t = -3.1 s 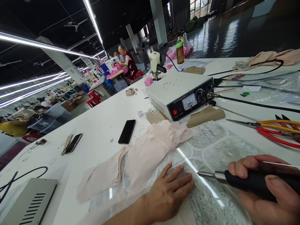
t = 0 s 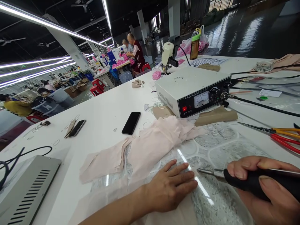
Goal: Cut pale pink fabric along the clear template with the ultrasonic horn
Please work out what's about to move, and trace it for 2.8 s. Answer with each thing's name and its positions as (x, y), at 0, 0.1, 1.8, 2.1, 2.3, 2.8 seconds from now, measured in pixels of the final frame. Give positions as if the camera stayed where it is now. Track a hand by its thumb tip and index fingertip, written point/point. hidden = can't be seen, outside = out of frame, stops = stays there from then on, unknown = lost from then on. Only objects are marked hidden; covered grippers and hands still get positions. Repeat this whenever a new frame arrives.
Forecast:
black-handled ultrasonic horn: (253, 181) (253, 181) (240, 180) (242, 183) (244, 184) (249, 187)
sheer pale pink fabric piece: (157, 216) (157, 216) (155, 224) stops
left hand: (189, 191)/(195, 184) (189, 191)/(195, 185) (186, 198)/(192, 190) stops
right hand: (246, 175)/(261, 172) (244, 175)/(260, 172) (232, 174)/(242, 170) unknown

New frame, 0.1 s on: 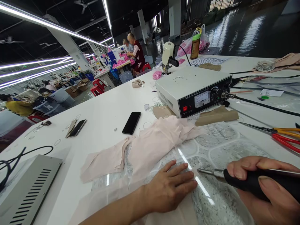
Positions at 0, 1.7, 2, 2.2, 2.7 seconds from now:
black-handled ultrasonic horn: (253, 181) (240, 180) (243, 182) (245, 184) (249, 187)
sheer pale pink fabric piece: (157, 216) (155, 224) stops
left hand: (189, 191)/(195, 184) (186, 198)/(192, 190) stops
right hand: (245, 175)/(260, 172) (232, 174)/(243, 170) unknown

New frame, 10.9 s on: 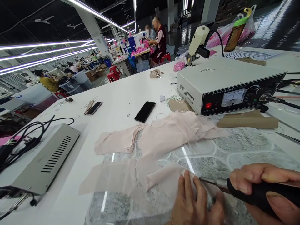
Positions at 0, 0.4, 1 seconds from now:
black-handled ultrasonic horn: (254, 192) (250, 190) (280, 205)
left hand: outside/(220, 189) outside/(219, 188) (224, 221)/(210, 193)
right hand: (265, 186)/(264, 191) (252, 183)/(260, 191) (274, 192)/(277, 190)

